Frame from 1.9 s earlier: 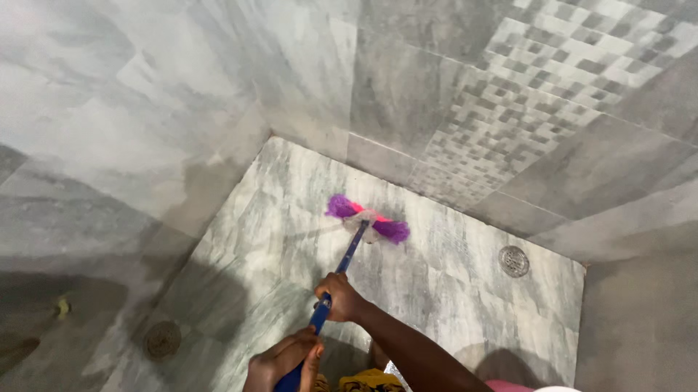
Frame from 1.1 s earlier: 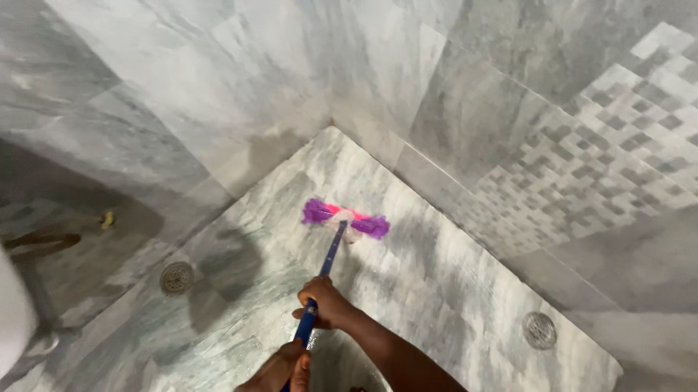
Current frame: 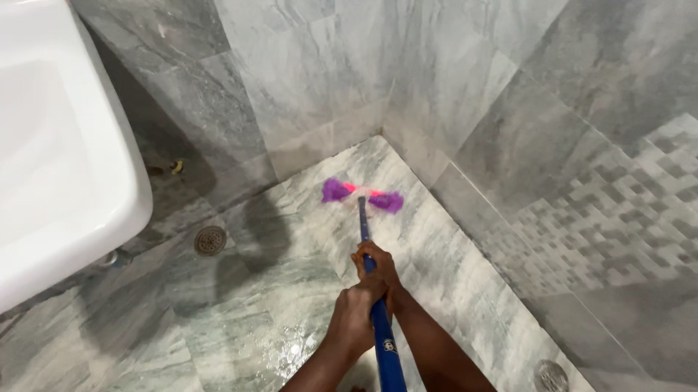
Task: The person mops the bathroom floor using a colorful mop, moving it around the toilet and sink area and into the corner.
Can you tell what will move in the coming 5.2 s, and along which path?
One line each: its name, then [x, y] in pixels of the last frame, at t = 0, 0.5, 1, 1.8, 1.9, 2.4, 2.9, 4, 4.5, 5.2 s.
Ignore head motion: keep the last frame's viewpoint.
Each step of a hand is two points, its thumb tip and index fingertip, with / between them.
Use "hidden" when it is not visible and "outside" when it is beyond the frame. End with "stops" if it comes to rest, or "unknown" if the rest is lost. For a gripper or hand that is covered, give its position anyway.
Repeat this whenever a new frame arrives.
blue-handled mop with pink and purple head: [365, 233] [346, 218] [362, 178] [344, 198] [345, 191] [356, 153] [349, 155] [315, 178] [349, 180] [272, 266]
left hand: [389, 298]/[383, 299] [342, 227]/[335, 252] [367, 200]/[361, 214] [324, 204]/[308, 227] [323, 194]/[308, 215] [352, 177]/[338, 185] [317, 160]/[303, 167] [285, 205]/[289, 209] [333, 224]/[335, 229] [256, 317]/[260, 323]
right hand: [354, 256]/[359, 256] [315, 246]/[325, 242] [338, 203]/[348, 205] [303, 213]/[318, 224] [307, 204]/[319, 214] [346, 176]/[350, 187] [315, 183]/[324, 187] [291, 227]/[298, 219] [335, 226]/[342, 220] [263, 324]/[273, 312]

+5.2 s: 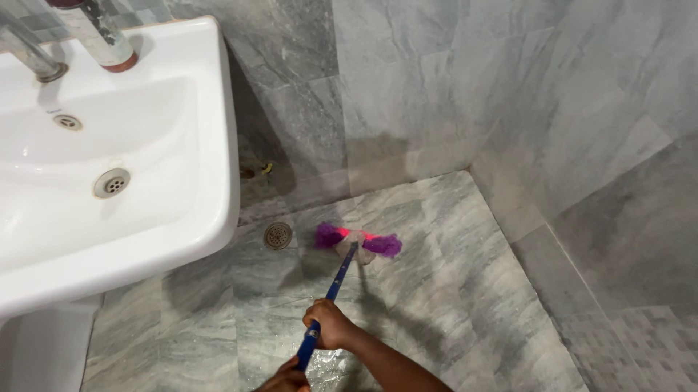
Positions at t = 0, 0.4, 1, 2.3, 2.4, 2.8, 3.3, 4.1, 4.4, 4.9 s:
blue-handled mop with pink and purple head: [333, 291] [358, 252] [373, 288] [402, 342] [394, 368] [399, 373] [388, 385] [406, 380] outside outside
left hand: [310, 350]/[310, 355] [343, 316]/[342, 324] [355, 354]/[356, 358] outside outside outside outside outside outside outside
right hand: [308, 337]/[320, 330] [335, 270]/[343, 273] [337, 303]/[356, 310] [359, 344]/[372, 350] [346, 370]/[361, 375] [353, 378]/[362, 391] outside [364, 366]/[371, 375] outside [386, 391]/outside

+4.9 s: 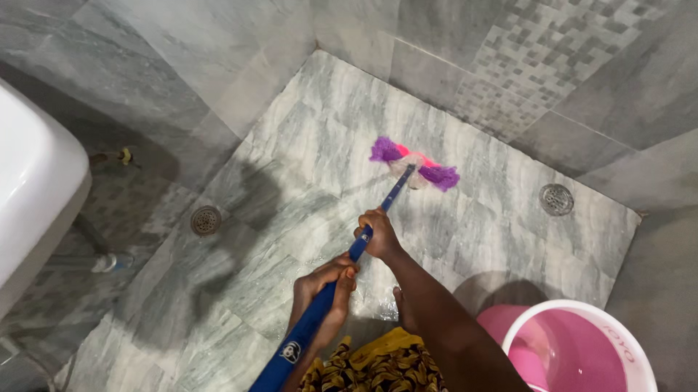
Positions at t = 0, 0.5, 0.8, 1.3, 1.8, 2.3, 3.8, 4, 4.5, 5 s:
blue-handled mop with pink and purple head: [387, 203] [397, 231] [423, 197] [427, 228] [461, 197] [492, 222] [563, 210] [567, 209] [567, 215] [651, 206]
left hand: [352, 273]/[356, 287] [361, 280]/[365, 283] [392, 244]/[396, 247] [389, 265]/[395, 262] [426, 236]/[428, 248] [482, 225]/[479, 237] [508, 205]/[510, 214] [513, 214]/[514, 220] [517, 189]/[506, 196] [631, 173]/[617, 188]
right hand: [359, 230]/[368, 232] [350, 261]/[367, 263] [379, 225]/[390, 225] [374, 250]/[389, 251] [413, 218]/[424, 223] [426, 238]/[438, 242] [499, 215]/[510, 224] [498, 221]/[513, 229] [493, 221]/[501, 228] [568, 210]/[577, 215]

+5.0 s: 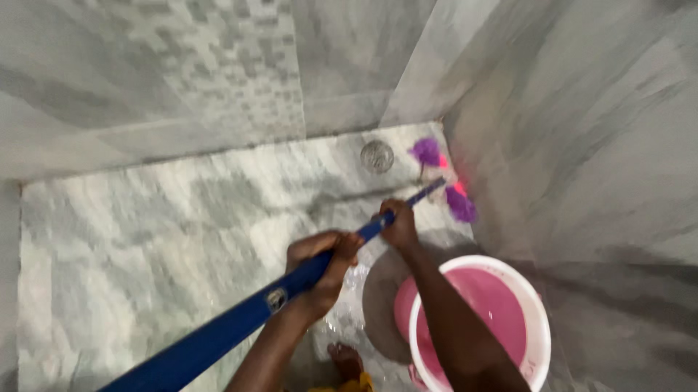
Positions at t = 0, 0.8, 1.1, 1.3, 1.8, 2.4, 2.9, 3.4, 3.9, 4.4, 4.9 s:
blue-handled mop with pink and purple head: [413, 200] [421, 162] [382, 190] [349, 219] [384, 173] [338, 214] [406, 166] [380, 180] [374, 146] [276, 163] [293, 139]
left hand: [355, 240]/[360, 249] [348, 159]/[359, 186] [288, 261]/[306, 273] [234, 319]/[257, 307] [308, 219]/[322, 221] [196, 249]/[217, 285] [321, 167]/[329, 179] [269, 201]/[285, 199] [295, 164]/[300, 164] [127, 224]/[142, 220] [162, 157]/[171, 158]
right hand: [375, 215]/[383, 216] [385, 168]/[392, 172] [348, 218]/[359, 218] [318, 253]/[330, 250] [360, 196]/[368, 197] [291, 224]/[305, 239] [368, 174]/[374, 178] [335, 192]/[341, 201] [337, 164]/[349, 171] [229, 194]/[237, 199] [258, 161]/[269, 172]

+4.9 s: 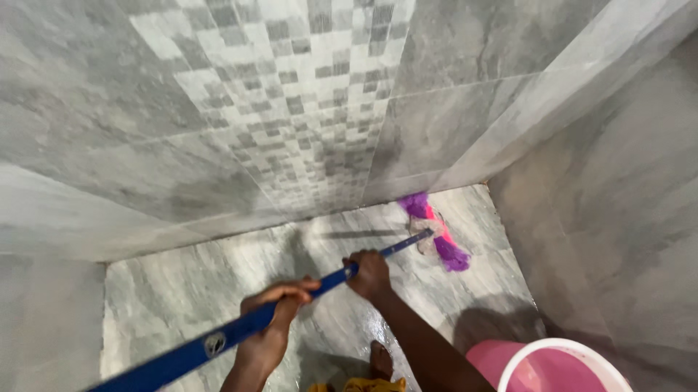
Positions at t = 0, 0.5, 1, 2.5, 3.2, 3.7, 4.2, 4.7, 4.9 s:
blue-handled mop with pink and purple head: [388, 252] [383, 249] [439, 242] [468, 234] [407, 248] [482, 200] [443, 225] [454, 216] [413, 234]
left hand: [302, 294]/[309, 295] [254, 340]/[279, 326] [363, 304]/[366, 298] [388, 264]/[392, 256] [317, 314]/[324, 301] [416, 262]/[420, 255] [360, 291]/[366, 280] [391, 277]/[397, 266] [332, 275]/[345, 268]
right hand: [345, 261]/[354, 269] [333, 285]/[338, 284] [386, 263]/[393, 262] [408, 247]/[419, 248] [367, 277]/[374, 278] [433, 214]/[441, 218] [397, 248]/[404, 249] [395, 240]/[401, 235] [354, 266]/[368, 263]

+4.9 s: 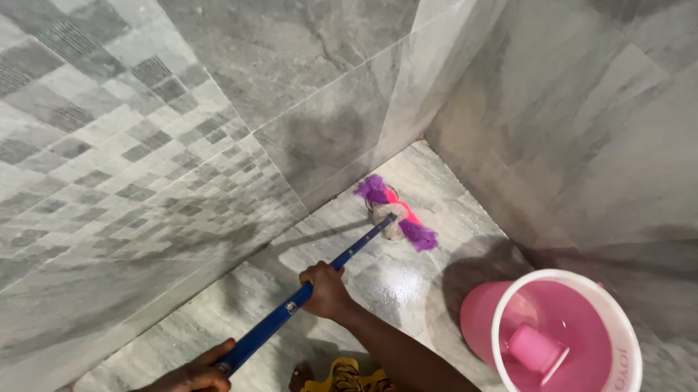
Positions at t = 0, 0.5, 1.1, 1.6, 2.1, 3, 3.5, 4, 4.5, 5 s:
blue-handled mop with pink and purple head: [341, 259] [357, 264] [343, 340] [396, 316] outside outside outside outside outside outside
left hand: [223, 355]/[243, 338] [227, 377]/[255, 365] outside outside outside outside outside outside outside outside
right hand: [303, 298]/[316, 292] [326, 286]/[335, 287] [327, 379]/[333, 373] [376, 338]/[384, 328] outside outside outside outside outside outside

